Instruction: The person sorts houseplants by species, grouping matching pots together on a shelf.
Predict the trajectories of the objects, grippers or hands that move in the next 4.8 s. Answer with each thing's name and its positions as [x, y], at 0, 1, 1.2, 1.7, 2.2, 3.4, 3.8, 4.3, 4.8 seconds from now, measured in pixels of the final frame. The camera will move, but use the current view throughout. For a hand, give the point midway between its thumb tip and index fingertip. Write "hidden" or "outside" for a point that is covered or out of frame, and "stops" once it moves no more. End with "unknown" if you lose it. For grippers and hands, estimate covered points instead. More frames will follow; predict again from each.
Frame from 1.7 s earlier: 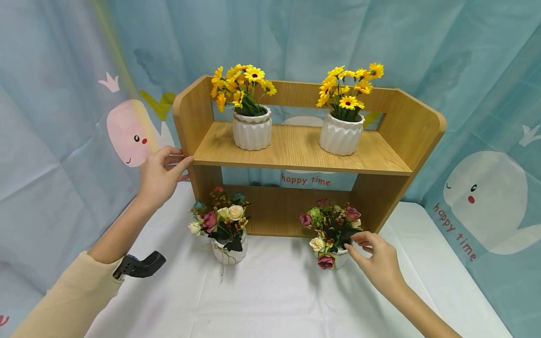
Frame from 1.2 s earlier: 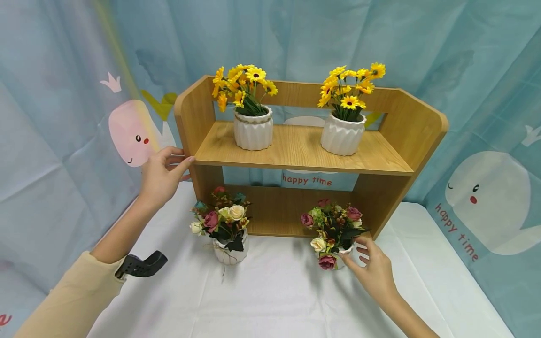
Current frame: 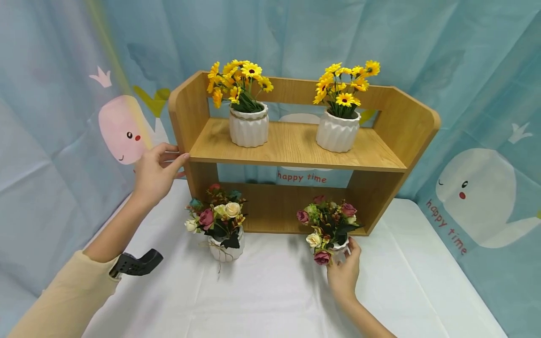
white pot with pink, cream and green flowers: [329, 233] [329, 232] [328, 232] [329, 232] [328, 231] [311, 211] [302, 205] [290, 200] [280, 197]
right hand: [336, 247] [335, 248] [333, 248] [331, 250] [332, 250] [314, 229] [305, 222] [293, 216] [280, 211]

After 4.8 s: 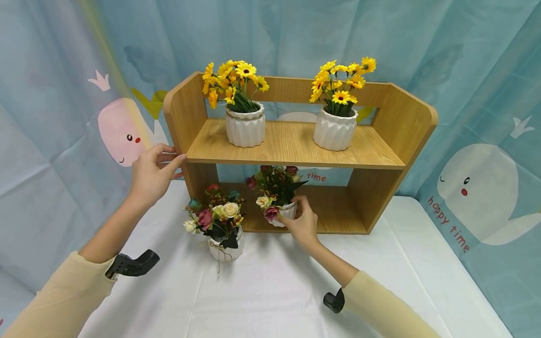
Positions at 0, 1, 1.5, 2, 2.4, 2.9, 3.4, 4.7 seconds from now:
white pot with pink, cream and green flowers: [278, 196] [261, 195] stops
right hand: [278, 210] [259, 208] [261, 208] [262, 212] [258, 222] [246, 236] [229, 243] [221, 245]

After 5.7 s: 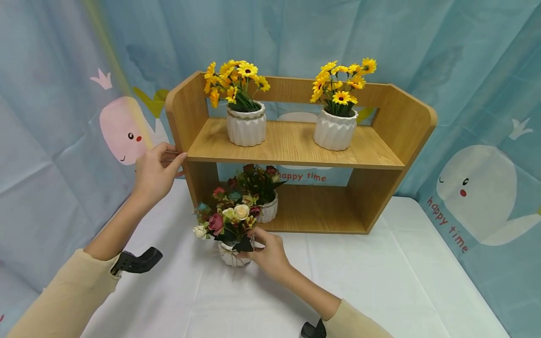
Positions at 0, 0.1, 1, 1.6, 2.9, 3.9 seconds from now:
twine-tied white pot with pink, cream and blue roses: [229, 227] [232, 228] [260, 242] [297, 237] [325, 199] [325, 195]
right hand: [234, 251] [238, 251] [269, 266] [305, 263] [325, 219] [321, 210]

